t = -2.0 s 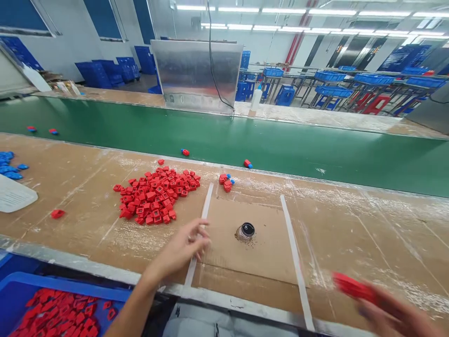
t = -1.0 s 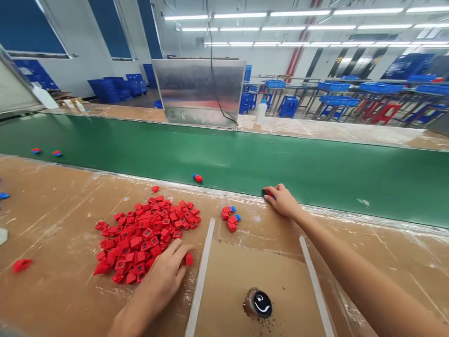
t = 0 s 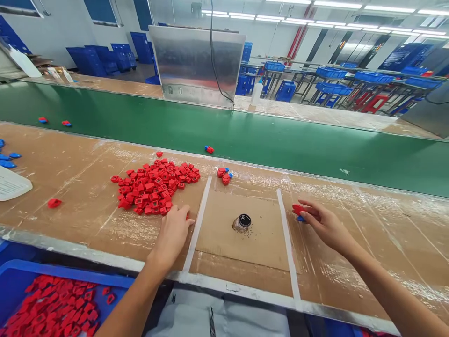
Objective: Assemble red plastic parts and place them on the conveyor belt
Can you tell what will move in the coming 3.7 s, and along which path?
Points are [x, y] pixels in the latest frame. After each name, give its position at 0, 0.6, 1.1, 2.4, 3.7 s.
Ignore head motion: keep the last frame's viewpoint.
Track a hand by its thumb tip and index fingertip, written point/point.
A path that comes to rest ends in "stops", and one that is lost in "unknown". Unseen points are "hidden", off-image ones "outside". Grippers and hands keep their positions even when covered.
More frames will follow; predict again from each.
red part with blue tip: [299, 213] [261, 215] [242, 214] [240, 214] [231, 246]
hollow red plastic block: hidden [224, 229] [225, 236] [235, 244] [232, 251]
left hand: [190, 219]/[190, 219] [229, 235]/[227, 223] [231, 243]/[228, 234] [240, 250]/[242, 245] [234, 256]/[243, 258]
right hand: [300, 210]/[295, 202] [270, 220]/[262, 214] [254, 221]/[249, 218] [256, 222]/[251, 216] [247, 253]/[238, 253]

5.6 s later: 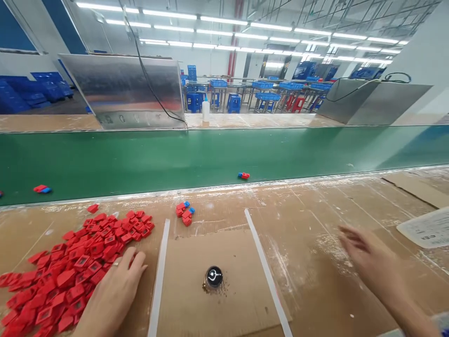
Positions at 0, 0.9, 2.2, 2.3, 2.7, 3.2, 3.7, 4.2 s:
red part with blue tip: [243, 176] [286, 231] [240, 273] [238, 274] [233, 279] [234, 274] [231, 293] [226, 322]
hollow red plastic block: hidden [151, 270] [198, 333] [199, 334] outside outside outside outside
left hand: [139, 262]/[142, 264] [152, 275]/[158, 268] outside/[206, 331] outside/[206, 327] outside/[204, 336] outside outside outside
right hand: [318, 220]/[315, 219] [288, 233]/[283, 235] [231, 293]/[226, 285] [229, 295]/[223, 285] [222, 300]/[218, 293] [222, 297]/[218, 291] [221, 322]/[213, 313] outside/[209, 336]

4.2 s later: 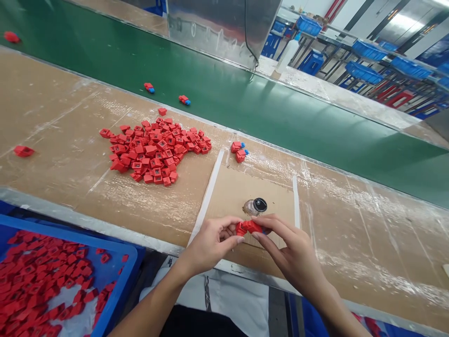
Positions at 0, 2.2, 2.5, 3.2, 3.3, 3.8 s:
red part with blue tip: [184, 100] [184, 100] [184, 100] [231, 106] [248, 107] [313, 197]
hollow red plastic block: hidden hidden hidden [204, 203] [209, 205] [245, 218]
left hand: [248, 239]/[250, 232] [200, 142]/[199, 142] [195, 145]/[199, 148] [208, 210]/[210, 199] [214, 213]/[216, 202] [249, 226]/[252, 219]

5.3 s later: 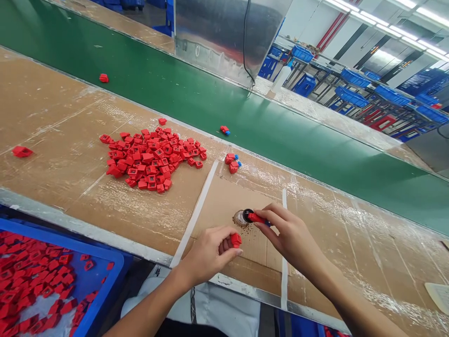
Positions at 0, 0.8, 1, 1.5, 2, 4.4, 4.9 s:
red part with blue tip: [258, 218] [253, 236] [253, 241] [248, 249] [242, 247] hidden hidden
red part with blue tip: [224, 130] [224, 130] [224, 130] [224, 130] [224, 130] [224, 130] [293, 136]
left hand: [241, 250]/[239, 250] [242, 258]/[243, 253] [243, 259]/[244, 252] [244, 260]/[247, 254] [234, 257]/[236, 261] [177, 185]/[172, 179] [162, 190]/[164, 188]
right hand: [258, 221]/[254, 217] [257, 242]/[252, 232] [256, 246]/[251, 235] [252, 252]/[247, 245] [248, 253]/[239, 250] [338, 205]/[341, 199] [282, 157]/[281, 158]

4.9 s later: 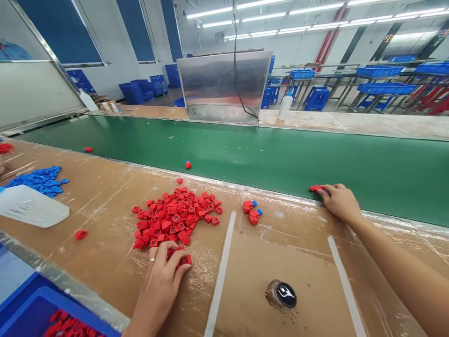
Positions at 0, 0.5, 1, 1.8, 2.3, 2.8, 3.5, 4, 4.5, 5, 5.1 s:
red part with blue tip: [316, 189] [386, 271] outside [308, 313] [303, 312] [306, 311] outside outside outside outside outside
hollow red plastic block: [186, 260] [201, 285] [259, 305] [270, 328] [272, 331] outside outside outside outside outside outside
left hand: [185, 259]/[188, 255] [204, 284]/[210, 276] [271, 324]/[268, 302] outside/[281, 330] outside/[282, 335] outside outside outside outside outside outside
right hand: [318, 189]/[318, 189] [345, 233]/[343, 229] [371, 336]/[352, 314] [311, 312]/[300, 298] [306, 309]/[294, 298] [311, 310]/[300, 293] outside outside outside outside outside

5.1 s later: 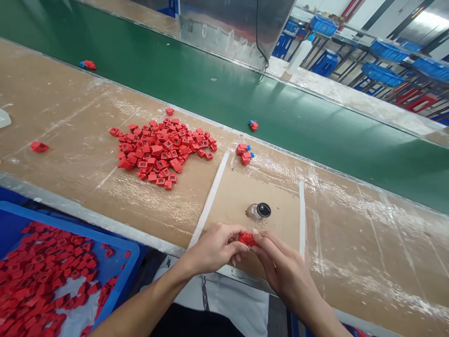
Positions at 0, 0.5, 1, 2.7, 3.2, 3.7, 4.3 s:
red part with blue tip: [253, 125] [253, 125] [253, 125] [253, 125] [310, 144] [342, 225] [335, 225]
hollow red plastic block: hidden hidden hidden [155, 187] [159, 209] [211, 222] [246, 229]
left hand: [248, 247]/[250, 253] [252, 242]/[254, 242] [249, 247]/[251, 250] [160, 189]/[151, 188] [174, 210]/[174, 208] [215, 221]/[218, 215] [250, 238]/[249, 226]
right hand: [257, 247]/[246, 239] [262, 242]/[254, 235] [258, 247]/[249, 249] [315, 161]/[316, 156] [304, 146]/[302, 146] [333, 220]/[328, 223] [320, 224]/[313, 212]

